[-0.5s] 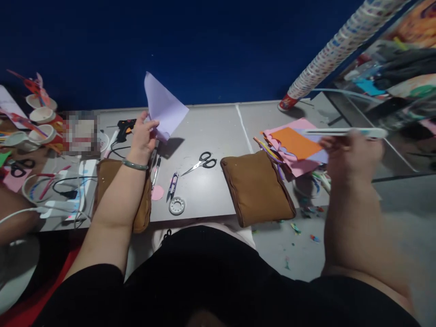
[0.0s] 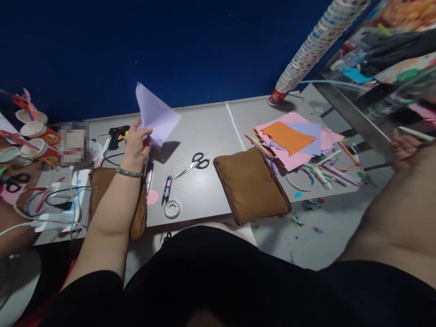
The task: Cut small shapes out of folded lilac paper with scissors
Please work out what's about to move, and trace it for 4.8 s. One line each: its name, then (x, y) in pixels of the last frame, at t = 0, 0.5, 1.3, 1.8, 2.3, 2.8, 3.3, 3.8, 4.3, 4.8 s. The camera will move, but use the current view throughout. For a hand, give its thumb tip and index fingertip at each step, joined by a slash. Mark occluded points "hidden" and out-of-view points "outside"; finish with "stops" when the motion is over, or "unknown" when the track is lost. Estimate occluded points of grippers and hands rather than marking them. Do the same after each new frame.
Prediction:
lilac paper sheet: (157, 115) (159, 113) (146, 100) (147, 101) (149, 101) stops
white marker with orange tip: hidden hidden hidden (161, 188) (157, 182) (153, 177) (153, 177) (148, 171) hidden hidden
black pen: (150, 177) (150, 177) (150, 177) (152, 183) (155, 189) (158, 196) (158, 196) (153, 199) (150, 192) (154, 201)
left hand: (152, 130)/(143, 117) (152, 128)/(140, 115) (139, 119)/(129, 111) stops

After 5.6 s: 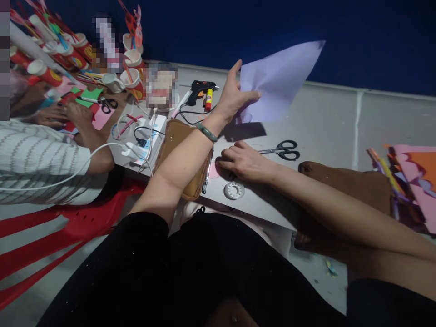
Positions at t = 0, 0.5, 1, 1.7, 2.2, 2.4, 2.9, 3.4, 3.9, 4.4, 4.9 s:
lilac paper sheet: (276, 84) (282, 80) (294, 82) (285, 64) (263, 64) (254, 64) (288, 80) (296, 84) (270, 82) (272, 84) (297, 86)
black-handled scissors: (279, 150) (279, 150) (279, 150) (287, 149) (293, 141) (325, 114) (334, 104) (305, 117) (307, 116) (307, 117) (302, 119)
pink paper circle: (214, 170) (226, 164) stops
left hand: (261, 90)/(239, 55) (258, 88)/(239, 65) (276, 88)/(246, 59) (267, 101)/(273, 105) (264, 94)/(263, 90) (258, 93)/(255, 91) (265, 94)/(267, 91) (262, 89)/(258, 90) (263, 85)/(263, 87) (268, 88)/(264, 90) (266, 84)/(261, 87)
right hand: (224, 164)/(217, 165) (252, 138)/(257, 137) (290, 112)/(303, 115) (297, 152)/(293, 148) (295, 146)/(305, 144) (304, 127)/(320, 134) (304, 123)/(302, 136) (293, 130)/(287, 149) (295, 127)/(290, 149) (295, 126)/(292, 148) (293, 129)/(288, 151)

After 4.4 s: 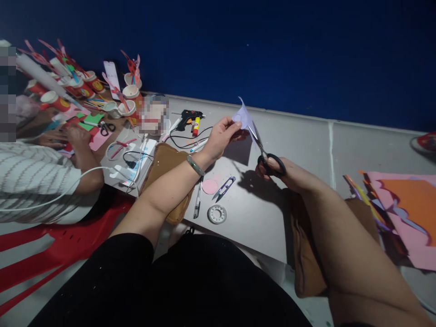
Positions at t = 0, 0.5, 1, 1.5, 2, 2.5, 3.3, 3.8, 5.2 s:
lilac paper sheet: (244, 119) (264, 122) (256, 131) (256, 134) (245, 125) (261, 135) (265, 138) (267, 139) (251, 127)
left hand: (241, 122)/(237, 123) (239, 119)/(235, 121) (240, 121)/(237, 123) (240, 122)/(238, 124) (247, 126)/(247, 128) (256, 131)/(251, 134) (256, 131)/(252, 133) (253, 120)/(242, 132) (245, 124)/(239, 124)
right hand: (263, 157)/(266, 175) (262, 159)/(263, 177) (265, 159)/(265, 178) (263, 159)/(263, 178) (265, 156)/(263, 174) (269, 156)/(265, 175) (273, 160)/(270, 177) (268, 163)/(272, 176) (269, 167)/(272, 181)

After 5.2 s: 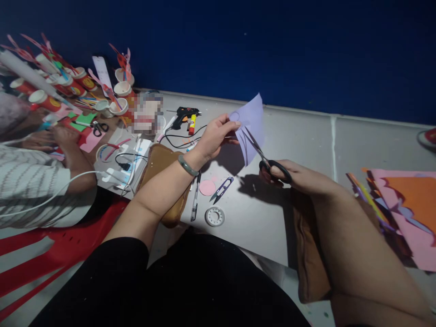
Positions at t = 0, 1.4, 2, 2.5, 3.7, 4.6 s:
lilac paper sheet: (249, 125) (236, 113) (249, 112) (247, 125) (252, 130) (251, 132)
black-handled scissors: (263, 158) (272, 155) (251, 165) (272, 155) (260, 159) (261, 157)
left hand: (242, 122)/(236, 122) (208, 104)/(211, 109) (213, 104)/(220, 107) (236, 114)/(231, 115) (243, 119)/(238, 123) (250, 120)/(240, 129)
right hand: (268, 168)/(270, 181) (279, 163)/(277, 177) (254, 180)/(252, 184) (280, 169)/(270, 181) (264, 169)/(265, 182) (264, 167)/(265, 182)

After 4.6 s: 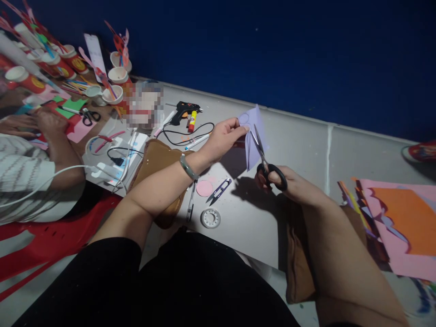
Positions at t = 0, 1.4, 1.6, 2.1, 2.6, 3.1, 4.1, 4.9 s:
lilac paper sheet: (254, 134) (265, 130) (265, 130) (265, 130) (261, 131) (261, 137) (264, 145) (302, 138)
black-handled scissors: (263, 161) (267, 159) (268, 158) (269, 159) (269, 159) (268, 159) (261, 156) (286, 147)
left hand: (255, 121)/(243, 130) (258, 123)/(252, 128) (258, 124)/(254, 128) (261, 123)/(253, 128) (260, 125)/(254, 129) (263, 136)/(257, 137) (251, 146)/(254, 147) (257, 181)/(253, 182)
right hand: (266, 172)/(263, 186) (269, 170)/(268, 182) (272, 171)/(271, 183) (273, 169)/(271, 184) (273, 171)/(272, 184) (268, 171)/(271, 183) (258, 164)/(267, 178) (263, 161)/(269, 164)

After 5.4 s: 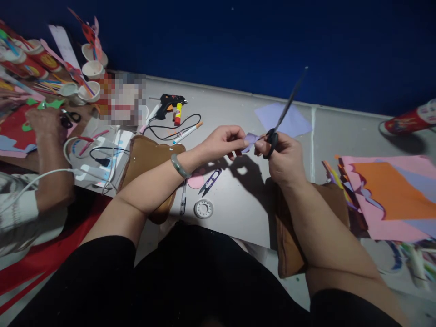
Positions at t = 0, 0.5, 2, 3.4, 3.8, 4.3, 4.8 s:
small lilac paper cutout: (250, 141) (243, 124) (244, 128) stops
black-handled scissors: (278, 125) (251, 143) stops
left hand: (253, 142)/(243, 144) (253, 118)/(237, 128) (252, 123)/(237, 132) stops
right hand: (251, 139)/(260, 143) (240, 166)/(241, 159) (241, 161)/(244, 160) (242, 157)/(245, 160) stops

